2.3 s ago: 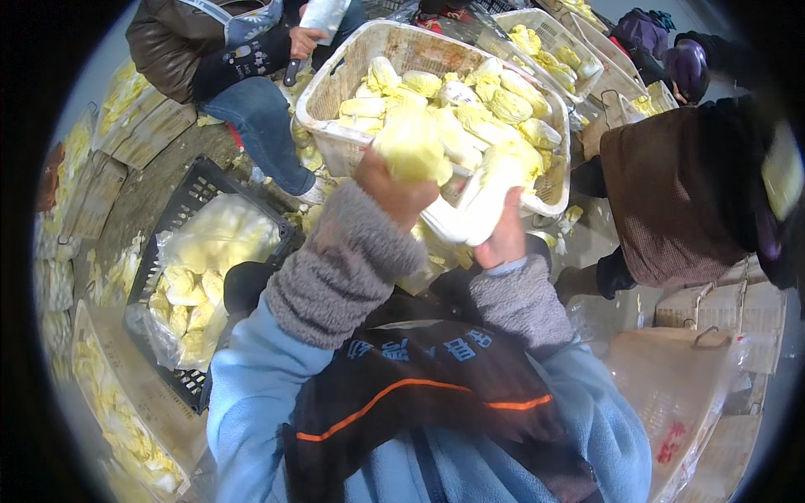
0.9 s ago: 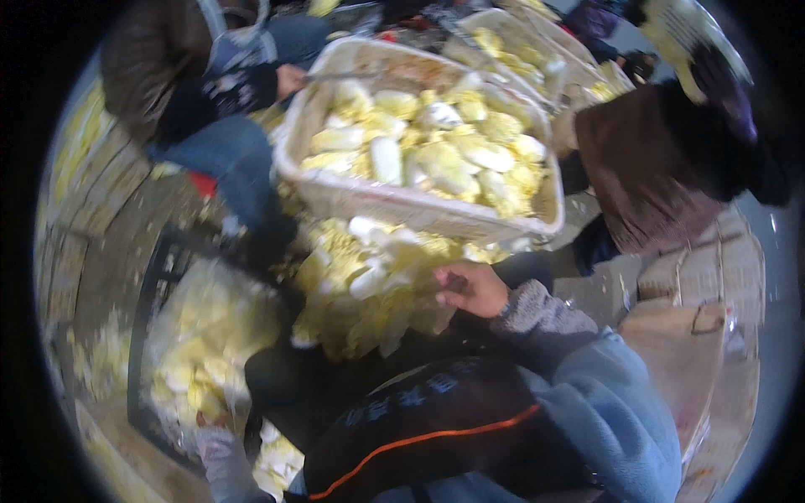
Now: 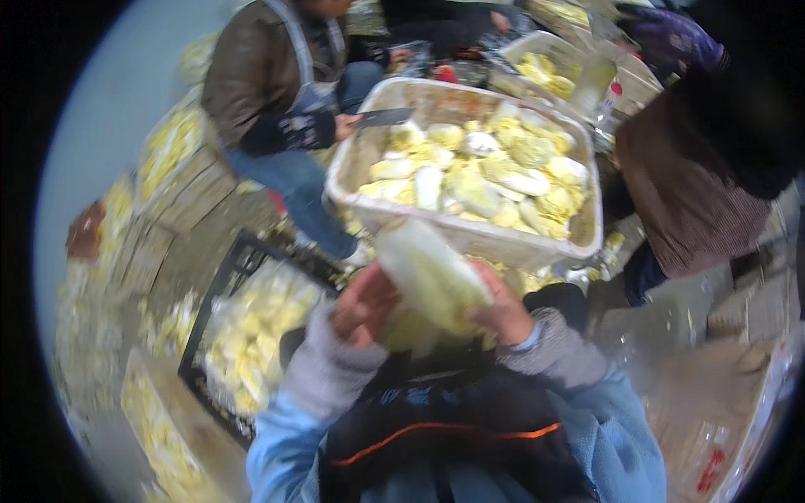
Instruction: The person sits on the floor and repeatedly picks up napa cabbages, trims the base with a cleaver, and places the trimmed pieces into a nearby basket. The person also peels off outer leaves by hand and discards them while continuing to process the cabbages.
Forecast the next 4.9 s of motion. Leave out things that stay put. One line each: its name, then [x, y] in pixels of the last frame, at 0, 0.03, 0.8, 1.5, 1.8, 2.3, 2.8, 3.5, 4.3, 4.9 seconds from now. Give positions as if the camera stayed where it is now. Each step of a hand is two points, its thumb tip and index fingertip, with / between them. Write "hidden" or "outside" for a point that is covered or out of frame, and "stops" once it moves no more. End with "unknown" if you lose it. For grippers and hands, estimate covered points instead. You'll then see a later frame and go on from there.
napa cabbage: [434, 274] [411, 296] [333, 369] [406, 363] [407, 363] [409, 367] [373, 351] [481, 298] [466, 264] [485, 239]
steel cleaver: hidden hidden [463, 292] [417, 435] [403, 439] [387, 438] [458, 283] hidden hidden hidden
left hand: [356, 307]/[389, 265] [361, 306]/[390, 268] [342, 391]/[337, 318] [416, 430]/[422, 362] [435, 434]/[436, 364] [437, 434]/[438, 364] [408, 389]/[392, 318] [413, 294]/[416, 281] [450, 304]/[442, 286] [466, 296]/[441, 273]
right hand: [460, 316]/[460, 263] [455, 331]/[449, 277] [515, 353]/[520, 336] [521, 383]/[509, 378] [513, 386]/[496, 380] [497, 382]/[514, 391] [494, 335]/[497, 317] [507, 268]/[497, 245] [506, 241]/[447, 246] [495, 241]/[484, 223]

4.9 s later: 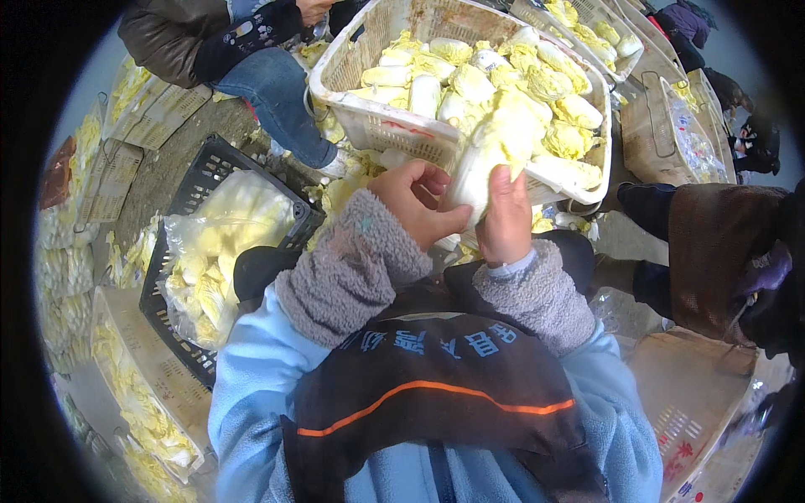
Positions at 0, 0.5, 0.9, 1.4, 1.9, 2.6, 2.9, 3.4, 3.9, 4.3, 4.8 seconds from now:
napa cabbage: [494, 157] [503, 182] [199, 272] [220, 347] [211, 281] hidden hidden hidden hidden hidden hidden
napa cabbage: hidden hidden hidden hidden hidden [408, 214] [344, 254] [338, 306] [320, 274] [391, 308] [406, 317]
steel cleaver: hidden [438, 260] [438, 260] [438, 260] [438, 260] [438, 260] [438, 260] [431, 255] [415, 256] [393, 398] [406, 414]
left hand: [463, 221]/[435, 190] [401, 233]/[388, 194] [172, 278]/[203, 241] [198, 319]/[204, 317] [220, 268]/[214, 266] [249, 269]/[256, 244] [350, 259]/[347, 209] [331, 337]/[368, 262] [383, 312]/[372, 257] [428, 348]/[392, 286] [420, 351]/[393, 292]
right hand: [507, 162]/[493, 140] [523, 170]/[492, 163] [505, 171]/[514, 173] [519, 177]/[523, 162] [517, 243]/[505, 212] [403, 237]/[405, 184] [455, 234]/[457, 211] [435, 282]/[443, 280] [508, 295]/[517, 263] [518, 347]/[500, 330] [526, 357]/[509, 340]

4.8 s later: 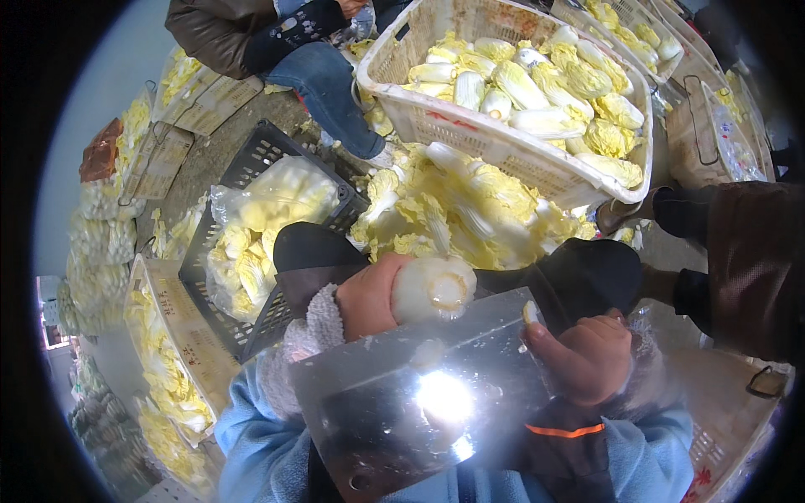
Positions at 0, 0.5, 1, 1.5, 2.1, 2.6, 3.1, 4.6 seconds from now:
napa cabbage: [433, 290] [418, 273] [397, 248] [506, 166] [529, 162] [534, 157] [548, 177] [453, 150]
steel cleaver: [421, 392] [385, 326] [477, 239] hidden hidden hidden hidden hidden
left hand: [443, 326]/[423, 265] [474, 336]/[457, 254] [445, 315]/[424, 189] [478, 216]/[480, 175] [486, 192]/[488, 160] [518, 182]/[516, 164] [470, 163]/[474, 144] [427, 165]/[465, 118]
right hand: [552, 346]/[533, 320] [525, 317]/[503, 289] [486, 247]/[485, 233] [509, 191]/[511, 148] [522, 199]/[539, 133] [526, 198]/[551, 132] [580, 183]/[541, 148] [528, 180]/[530, 166]

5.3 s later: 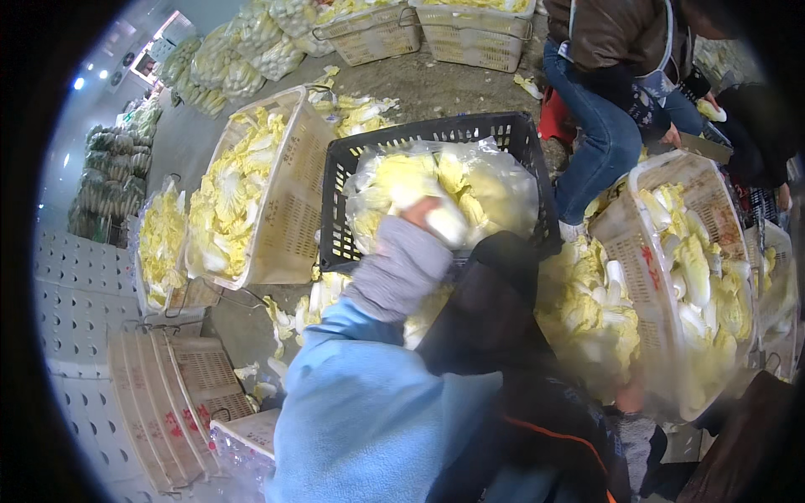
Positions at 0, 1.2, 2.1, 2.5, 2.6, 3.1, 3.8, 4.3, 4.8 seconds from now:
napa cabbage: hidden [690, 280] [575, 335] [607, 364] [613, 369] [634, 363] [631, 367] [618, 353] [646, 346]
steel cleaver: hidden hidden [602, 370] [649, 340] [639, 345] [542, 402] [540, 386] [638, 336] hidden
left hand: [438, 200]/[443, 191] [553, 266]/[571, 240] [574, 329]/[599, 311] [597, 379]/[639, 352] [627, 389]/[658, 363] [630, 381]/[642, 363] [607, 413]/[630, 375] [605, 394]/[640, 347] [666, 375]/[678, 331]
right hand: [617, 373]/[630, 357] [677, 293]/[687, 293] [588, 414]/[587, 407] [619, 412]/[637, 410] [633, 415]/[658, 410] [603, 443]/[614, 426] [606, 433]/[620, 410] [609, 407]/[634, 385] [623, 395]/[637, 341]

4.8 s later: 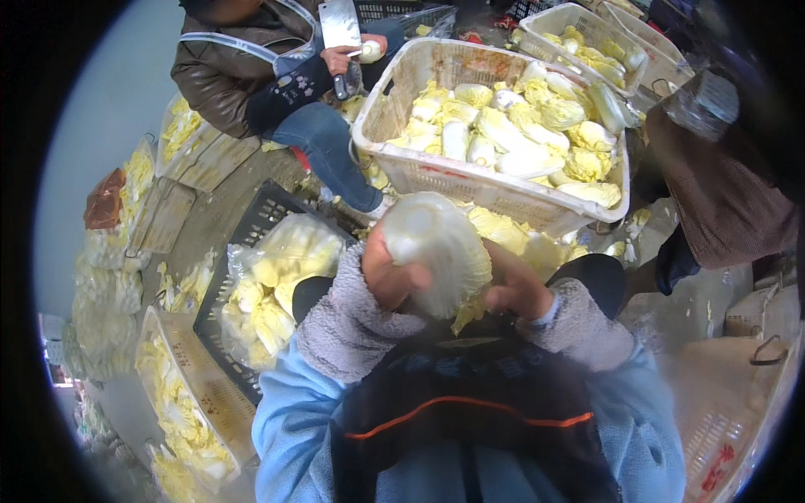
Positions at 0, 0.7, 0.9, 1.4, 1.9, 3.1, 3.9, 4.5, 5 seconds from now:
napa cabbage: [435, 254] [529, 260] [521, 297] [536, 226] [598, 218] [545, 231] [256, 305] hidden hidden
clear plastic bag: [277, 283] [277, 283] [277, 283] [277, 283] [277, 283] [277, 283] [277, 283] [277, 299] [276, 299]
left hand: [431, 274]/[445, 213] [439, 251]/[433, 212] [496, 301]/[530, 257] [518, 255]/[505, 209] [455, 255]/[454, 223] [480, 239]/[507, 245] [249, 296]/[251, 295] [261, 346]/[263, 345] [246, 367]/[248, 370]
right hand: [478, 300]/[456, 246] [524, 280]/[519, 241] [528, 278]/[501, 246] [536, 252]/[523, 210] [639, 211]/[591, 172] [558, 271]/[564, 180] [490, 284]/[477, 255] [312, 274]/[298, 248] [314, 283]/[303, 272]

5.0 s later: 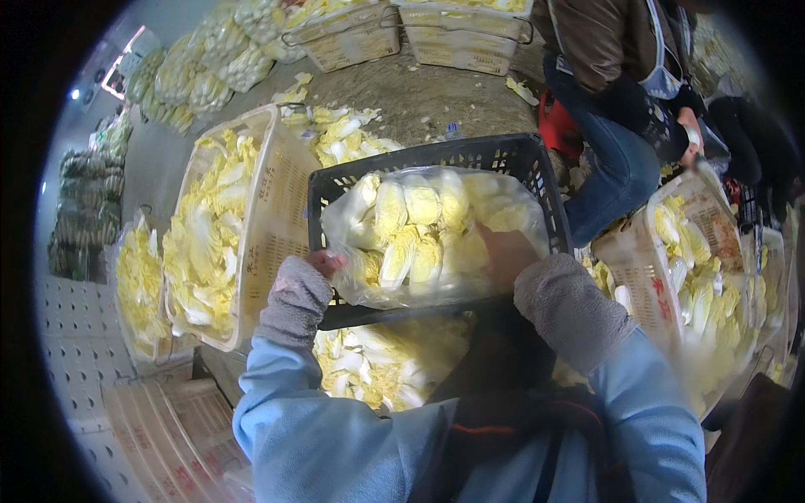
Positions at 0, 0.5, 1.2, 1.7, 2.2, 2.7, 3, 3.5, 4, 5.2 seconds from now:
napa cabbage: hidden hidden hidden hidden hidden hidden hidden hidden [692, 290] [616, 440]
napa cabbage: hidden hidden [363, 263] [392, 217] [386, 216] [338, 244] hidden hidden hidden hidden
clear plastic bag: [434, 236] [436, 237] [446, 246] [458, 239] [460, 239] [440, 244] [456, 234] [438, 225] stops
left hand: [334, 262]/[331, 265] [263, 258]/[273, 258] [286, 275]/[272, 264] [438, 181]/[436, 180] [386, 212]/[382, 210] [350, 238]/[341, 228] [369, 203]/[364, 190] [424, 291]/[430, 274] [605, 345]/[644, 303] [604, 453]/[645, 391]
right hand: [489, 263]/[486, 242] [588, 192]/[573, 181] [594, 208]/[583, 198] [594, 232]/[584, 223] [579, 256]/[572, 243] [583, 258]/[573, 245] [564, 262]/[562, 252] [693, 317]/[702, 314] [689, 316]/[695, 305] [606, 449]/[610, 445]

